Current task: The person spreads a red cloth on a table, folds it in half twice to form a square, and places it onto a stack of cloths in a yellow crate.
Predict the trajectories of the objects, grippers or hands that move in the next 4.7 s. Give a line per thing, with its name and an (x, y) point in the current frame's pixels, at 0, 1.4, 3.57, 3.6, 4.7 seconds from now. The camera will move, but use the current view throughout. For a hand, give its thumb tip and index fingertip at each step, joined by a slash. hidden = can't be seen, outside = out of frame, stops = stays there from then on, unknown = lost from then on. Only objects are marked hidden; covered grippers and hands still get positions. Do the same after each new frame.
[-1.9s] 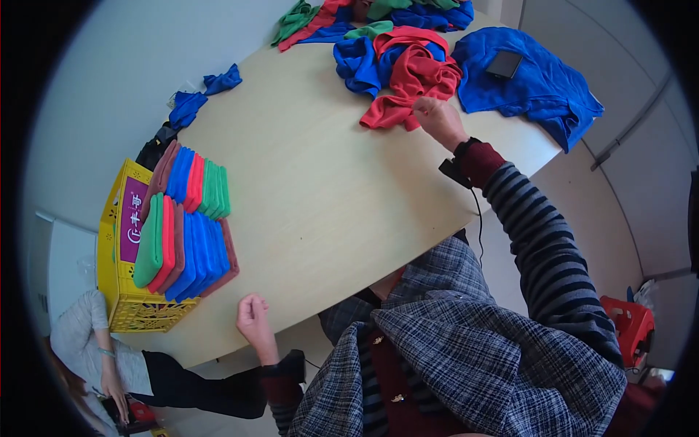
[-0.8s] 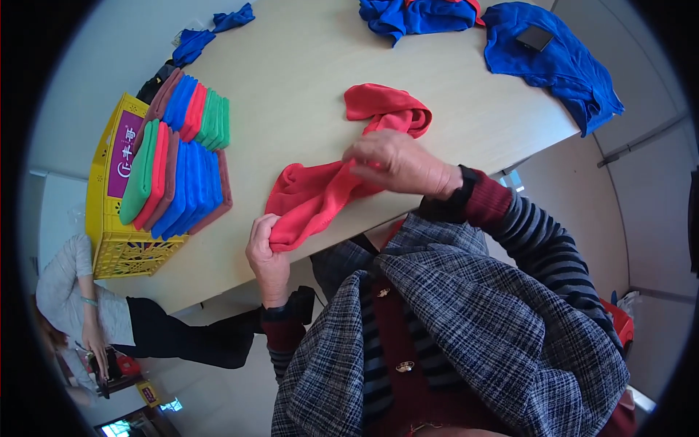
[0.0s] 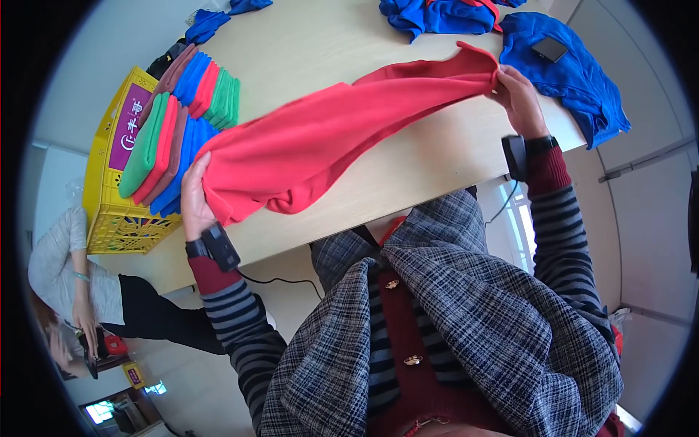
red cloth: (333, 133) (312, 148) (346, 174) (348, 175) (338, 144)
left hand: (211, 154)/(222, 147) (174, 204)/(175, 206) (223, 160)/(227, 159) (229, 156)/(232, 156) (347, 173)/(343, 161)
right hand: (495, 71)/(485, 73) (441, 36)/(444, 35) (424, 55)/(425, 62) (416, 61)/(418, 68) (347, 163)/(349, 165)

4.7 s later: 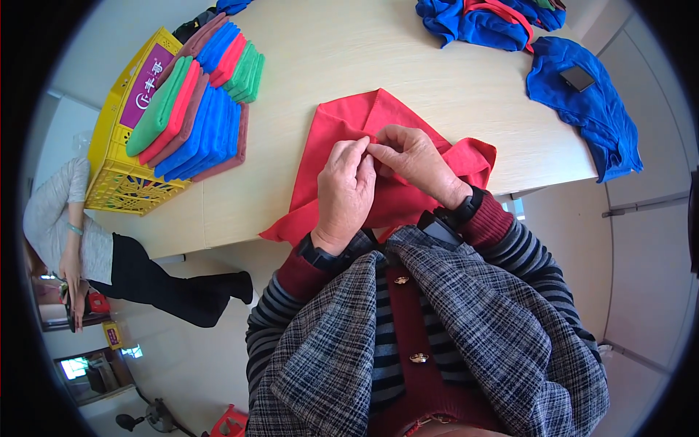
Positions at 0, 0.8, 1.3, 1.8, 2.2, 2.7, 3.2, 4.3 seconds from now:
red cloth: (366, 122) (371, 162) (391, 99) (379, 67) (393, 76) (456, 33) (402, 115) (393, 132)
left hand: (370, 155)/(369, 141) (344, 100)/(344, 97) (241, 23)/(244, 21) (205, 23)/(216, 22) (211, 14)/(228, 7) outside (335, 186)/(336, 172) (318, 206)/(318, 202)
right hand: (370, 145)/(371, 149) (402, 184)/(400, 178) (537, 80)/(531, 76) (542, 32)/(534, 29) (559, 14)/(548, 8) (584, 65)/(577, 48) (344, 189)/(347, 182) (485, 152)/(483, 149)

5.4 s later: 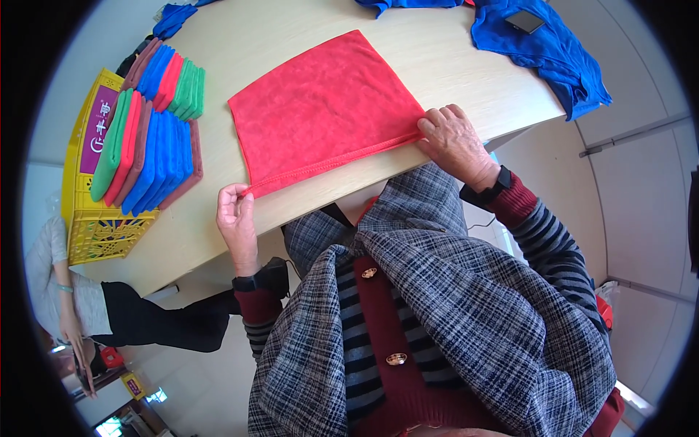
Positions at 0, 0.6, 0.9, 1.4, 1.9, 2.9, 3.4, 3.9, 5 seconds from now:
red cloth: (325, 111) (293, 109) (294, 95) (272, 17) (318, 105) (330, 126) stops
left hand: (248, 195)/(245, 188) (193, 182)/(192, 171) (130, 139)/(131, 125) (140, 104)/(142, 93) (253, 205)/(253, 199) (280, 141)/(261, 113) (322, 104)/(305, 84) (292, 96)/(274, 82) (284, 105)/(265, 90)
right hand: (423, 141)/(425, 126) (436, 59)/(435, 53) outside outside (431, 121)/(431, 117) (353, 88)/(351, 60) (329, 104)/(325, 76) (365, 71)/(365, 49) (359, 82)/(356, 53)

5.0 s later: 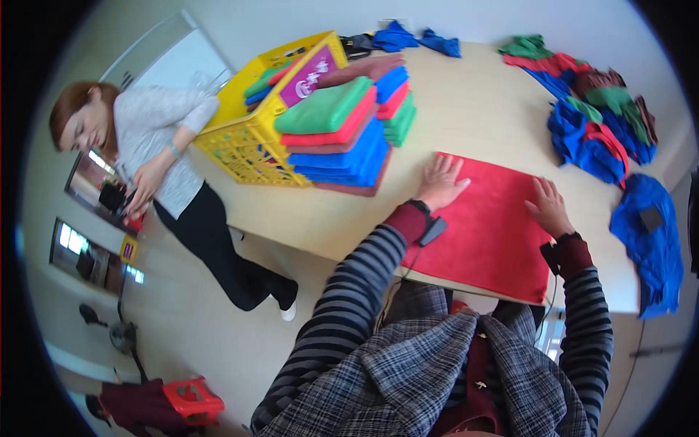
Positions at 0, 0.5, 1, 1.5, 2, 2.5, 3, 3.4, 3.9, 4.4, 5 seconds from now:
left hand: (469, 185)/(459, 161) (453, 252)/(454, 221) (434, 271)/(437, 237) (417, 277)/(421, 266) (433, 178)/(428, 178) (423, 202)/(415, 205) (427, 210)/(410, 212) (426, 214)/(411, 216) (421, 230)/(414, 221) (416, 222)/(411, 216) (415, 223)/(406, 219)
right hand: (526, 204)/(535, 179) (498, 262)/(514, 235) (531, 283)/(548, 257) (545, 290)/(544, 271) (547, 196)/(546, 198) (549, 228)/(552, 219) (550, 251)/(554, 234) (545, 261)/(548, 239) (547, 270)/(543, 246) (542, 266)/(533, 255) (555, 271)/(547, 262)

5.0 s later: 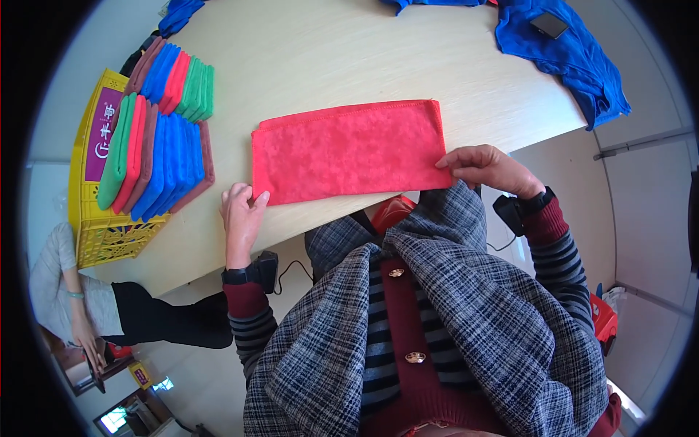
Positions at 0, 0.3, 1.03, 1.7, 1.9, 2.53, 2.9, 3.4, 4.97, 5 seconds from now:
left hand: (262, 192)/(253, 192) (258, 149)/(252, 146) (273, 134)/(269, 128) (270, 139)/(258, 139) (270, 139)/(257, 141) (336, 169)/(337, 144) (324, 177)/(308, 143) (289, 173)/(269, 146) unknown
right hand: (455, 173)/(439, 165) (456, 127)/(446, 115) (432, 112)/(428, 105) (438, 106)/(438, 104) (437, 105)/(437, 103) (335, 195)/(336, 148) (375, 178)/(388, 132) (411, 151)/(428, 114) (400, 149)/(411, 114) unknown

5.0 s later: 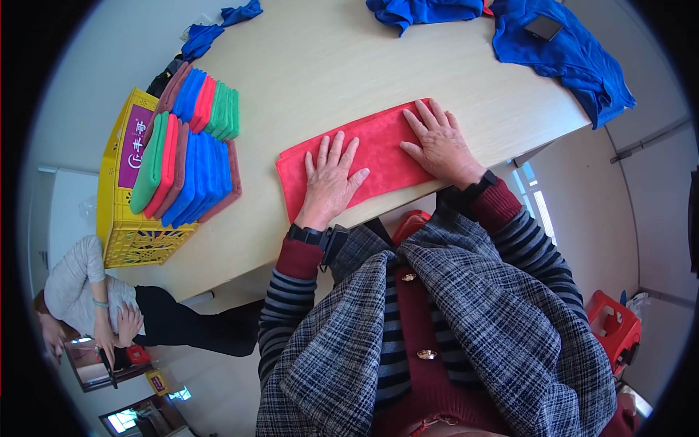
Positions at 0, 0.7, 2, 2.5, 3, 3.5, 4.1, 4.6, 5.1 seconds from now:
left hand: (365, 171)/(349, 139) (302, 177)/(291, 177) (378, 120)/(374, 118) (356, 136)/(354, 137) (358, 187)/(345, 157) (369, 204)/(347, 167) (362, 209)/(350, 182) (356, 204)/(352, 176) (350, 208)/(351, 177)

